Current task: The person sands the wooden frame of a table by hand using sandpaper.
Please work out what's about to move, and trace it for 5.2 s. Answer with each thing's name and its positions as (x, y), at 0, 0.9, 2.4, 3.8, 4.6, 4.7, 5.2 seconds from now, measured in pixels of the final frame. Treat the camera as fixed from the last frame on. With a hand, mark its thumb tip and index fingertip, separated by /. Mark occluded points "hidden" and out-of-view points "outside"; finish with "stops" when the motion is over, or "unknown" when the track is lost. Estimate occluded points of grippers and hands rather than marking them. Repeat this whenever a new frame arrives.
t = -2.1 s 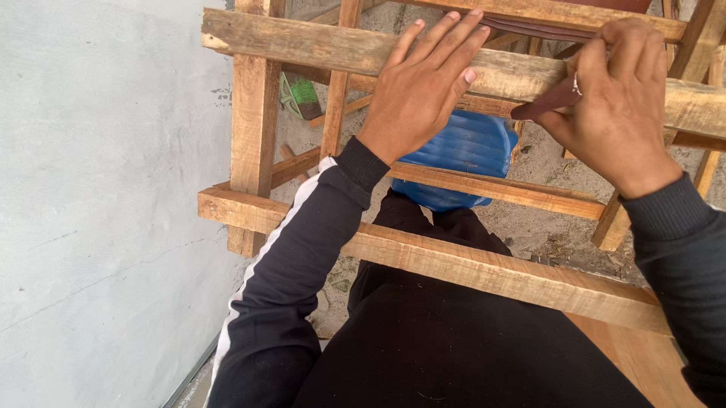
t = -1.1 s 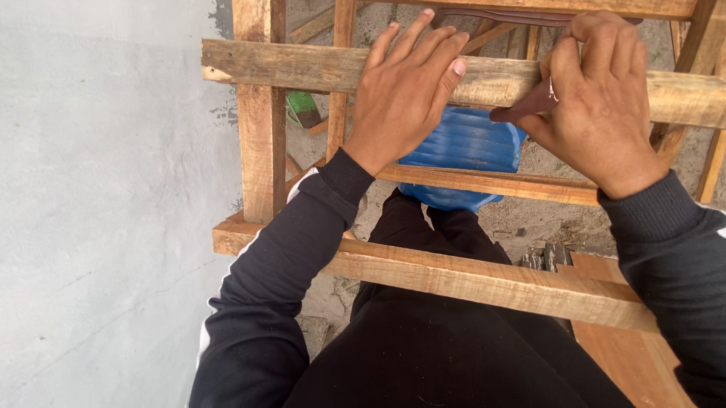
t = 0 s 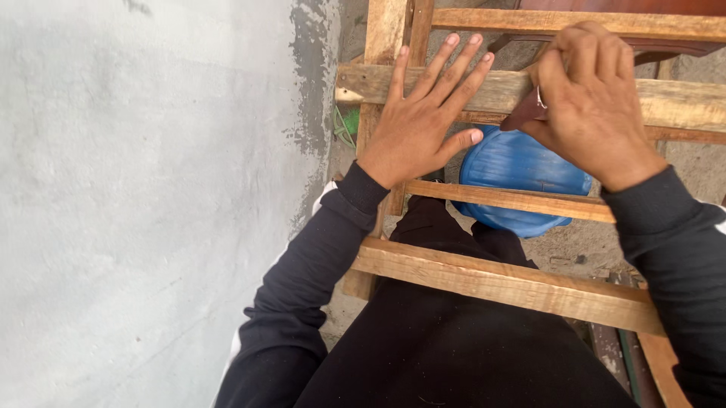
folded brown sandpaper sheet: (531, 108) (449, 104) (470, 65) (488, 58) (635, 71) (682, 74) (700, 71)
left hand: (482, 137)/(485, 66) (452, 167)/(421, 47) (423, 95)/(418, 37) (454, 83)/(446, 39) (591, 64)/(575, 39) (588, 71)/(573, 48) (591, 79)/(571, 89)
right hand: (527, 128)/(551, 73) (433, 115)/(456, 59) (447, 83)/(448, 69) (482, 73)/(489, 71) (615, 91)/(607, 75) (652, 92)/(635, 81) (676, 89)/(659, 77)

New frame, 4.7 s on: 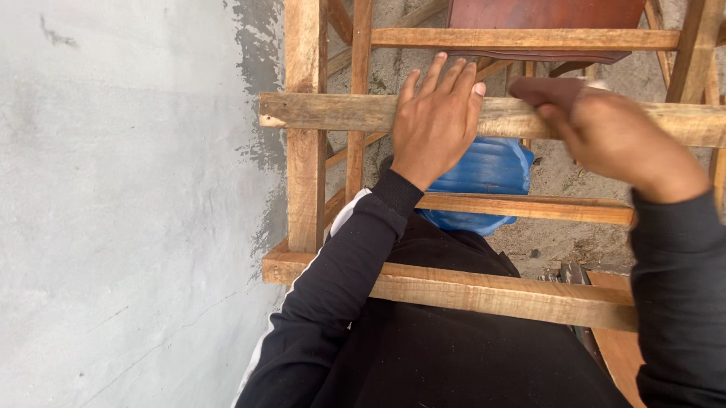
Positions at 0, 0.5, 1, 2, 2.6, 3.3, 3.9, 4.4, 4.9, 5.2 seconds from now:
folded brown sandpaper sheet: (556, 92) (573, 89) (519, 80) (485, 85) (663, 81) (624, 78) (621, 87) (603, 88) (610, 91) (640, 94)
left hand: (479, 90)/(470, 68) (481, 98)/(472, 105) (433, 127)/(429, 78) (421, 124)/(420, 74) (546, 91)/(533, 74) (562, 92)/(537, 93) (553, 103)/(540, 86) (547, 109)/(542, 96) (555, 108)/(556, 89) (552, 117)/(547, 102)
right hand: (532, 109)/(523, 98) (553, 105)/(545, 93) (517, 106)/(524, 107) (473, 102)/(498, 118) (635, 90)/(627, 96) (616, 97)/(607, 92) (618, 106)/(627, 121) (616, 108)/(608, 108) (603, 113)/(608, 112) (631, 113)/(624, 107)

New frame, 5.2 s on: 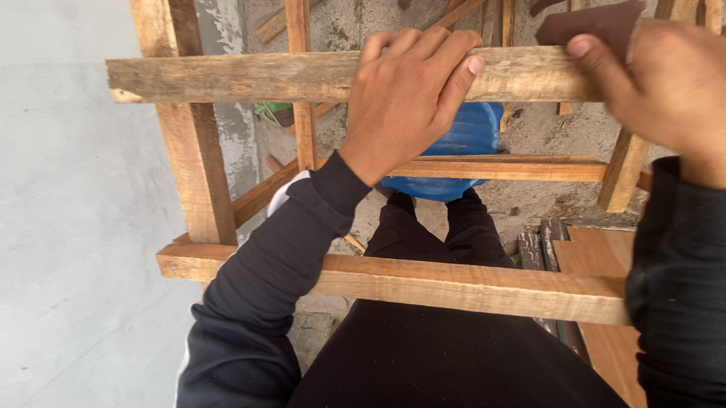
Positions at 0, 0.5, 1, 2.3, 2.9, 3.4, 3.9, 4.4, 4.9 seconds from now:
folded brown sandpaper sheet: (601, 25) (608, 30) (558, 31) outside outside outside outside outside outside
left hand: (473, 62)/(472, 42) (472, 65)/(473, 37) (461, 60)/(462, 36) (678, 41)/outside (687, 28)/outside (678, 43)/outside (706, 49)/(685, 32) (708, 50)/(690, 39) outside/(715, 23)
right hand: (587, 52)/(585, 45) (587, 52)/(589, 63) (554, 69)/(580, 87) (720, 52)/outside outside outside outside outside outside

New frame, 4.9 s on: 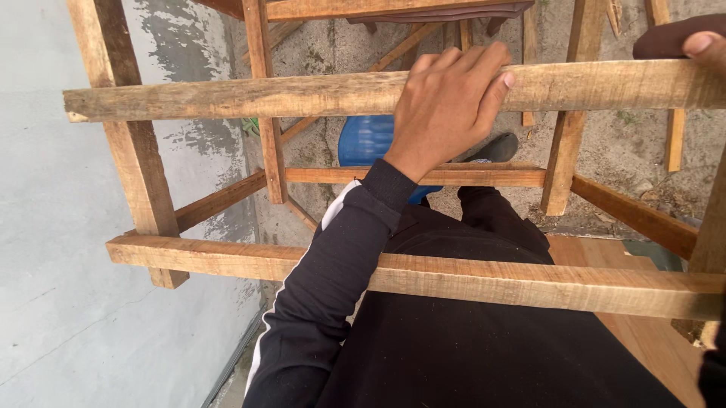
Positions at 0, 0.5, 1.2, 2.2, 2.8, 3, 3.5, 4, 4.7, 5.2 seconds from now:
folded brown sandpaper sheet: (678, 36) (691, 44) (666, 69) (606, 103) (541, 94) (581, 89) (660, 100) (573, 108) (554, 108) (522, 103)
left hand: (506, 76)/(503, 61) (500, 79)/(495, 71) (502, 95)/(504, 60) (461, 59)/(470, 33) (457, 57)/(471, 34) (454, 64)/(476, 42) (469, 65)/(488, 46) (476, 67)/(485, 45) (476, 71)/(485, 52) (483, 79)/(485, 70)
right hand: (637, 48)/(608, 70) (642, 57)/(632, 61) (628, 90)/(644, 40) (508, 121)/(526, 55) (444, 117)/(455, 59) (511, 129)/(510, 77) (652, 142)/(659, 61) (557, 118)/(609, 70) (544, 130)/(604, 84) (522, 123)/(570, 73)

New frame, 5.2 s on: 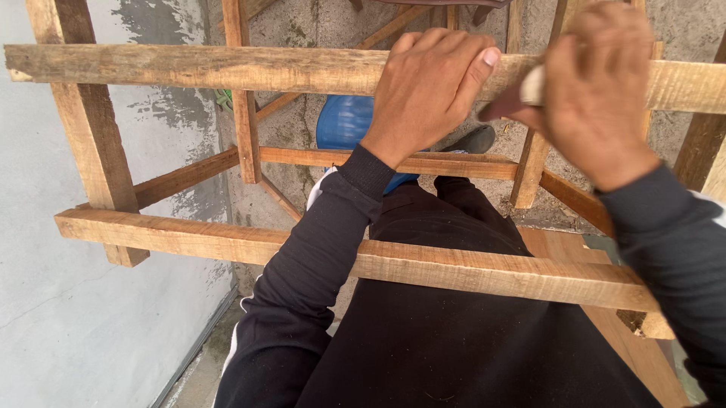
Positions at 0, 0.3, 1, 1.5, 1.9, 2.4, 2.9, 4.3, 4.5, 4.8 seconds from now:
folded brown sandpaper sheet: (524, 91) (536, 94) (560, 91) (571, 87) (530, 76) (559, 87) (554, 78) outside outside outside
left hand: (489, 57)/(490, 50) (487, 68)/(490, 47) (482, 67)/(488, 50) (479, 67)/(481, 51) (526, 108)/(528, 42) (501, 73)/(512, 32) (471, 71)/(475, 55) (571, 78)/(560, 47) (572, 79)/(566, 45) (569, 75)/(560, 46)
right hand: (522, 113)/(577, 60) (510, 119)/(579, 64) (531, 122)/(600, 62) (538, 117)/(612, 59) (503, 114)/(567, 40) (470, 143)/(520, 29) (454, 119)/(489, 33) outside (673, 60)/(682, 16) (716, 57)/(719, 17)

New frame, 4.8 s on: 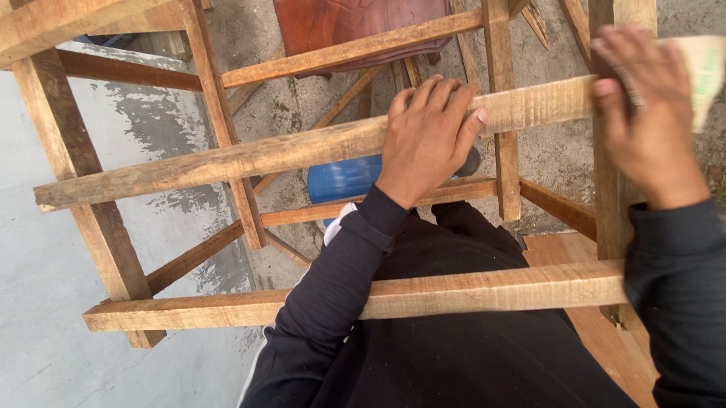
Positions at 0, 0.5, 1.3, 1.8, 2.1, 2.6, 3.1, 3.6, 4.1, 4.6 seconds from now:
folded brown sandpaper sheet: (675, 74) (712, 77) (714, 93) outside (725, 81) outside outside (712, 80) (724, 78) outside
left hand: (482, 113)/(473, 88) (481, 116)/(474, 94) (573, 143)/(567, 85) (619, 135)/(621, 79) (625, 139)/(632, 81) (639, 119)/(643, 63) (643, 114)/(642, 60) (654, 138)/(619, 87) (665, 126)/(616, 79) (687, 223)/(619, 199)
right hand: (594, 78)/(588, 46) (645, 94)/(640, 59) (616, 144)/(626, 102) (701, 100)/(692, 71) (687, 98)/(671, 72) (696, 106)/(682, 84) (672, 113)/(665, 90) (690, 123)/(663, 103) (724, 137)/(677, 139) (724, 125)/(678, 123)

